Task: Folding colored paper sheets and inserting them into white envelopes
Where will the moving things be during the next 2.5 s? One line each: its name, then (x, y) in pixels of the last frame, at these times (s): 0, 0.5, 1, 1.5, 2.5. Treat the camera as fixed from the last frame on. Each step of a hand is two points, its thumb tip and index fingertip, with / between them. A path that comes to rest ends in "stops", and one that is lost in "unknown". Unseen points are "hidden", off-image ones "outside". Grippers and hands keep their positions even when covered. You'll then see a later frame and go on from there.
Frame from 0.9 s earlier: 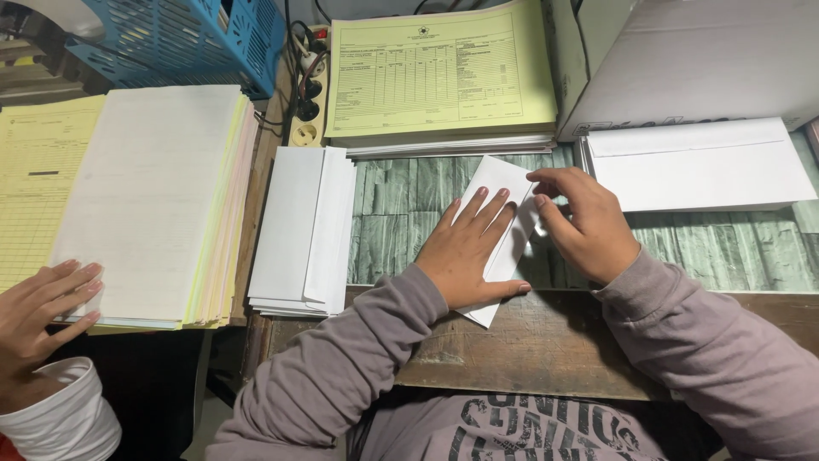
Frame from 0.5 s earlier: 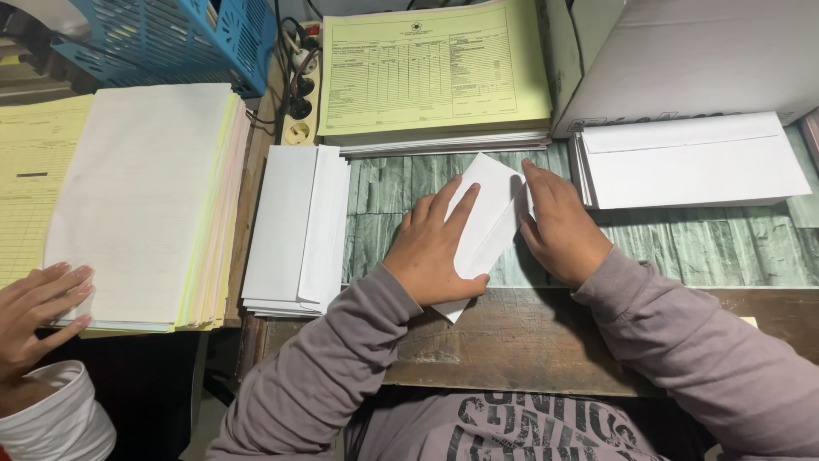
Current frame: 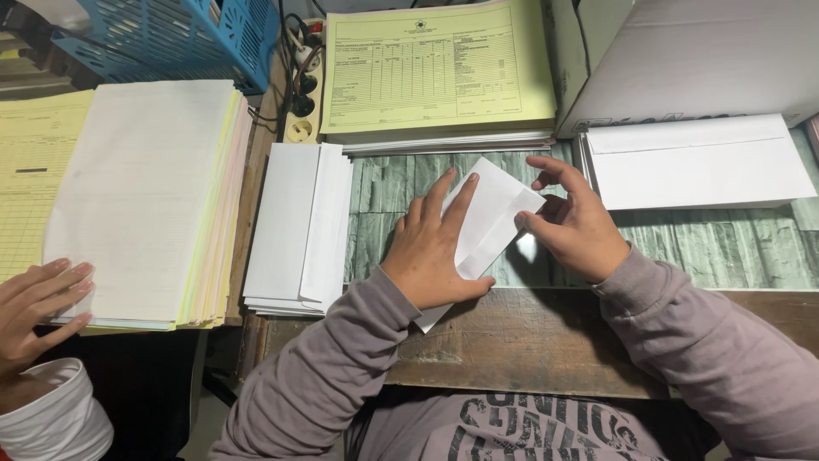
white envelope: (473, 239) (375, 183) (304, 226) (296, 223) (296, 223)
left hand: (484, 284)/(473, 176) (427, 234)/(371, 140) (340, 228)/(298, 185) (468, 232)/(446, 183) (451, 130)/(458, 120)
right hand: (520, 222)/(527, 160) (534, 195)/(537, 153) (520, 209)/(519, 166) (512, 214)/(500, 189) (509, 222)/(495, 210)

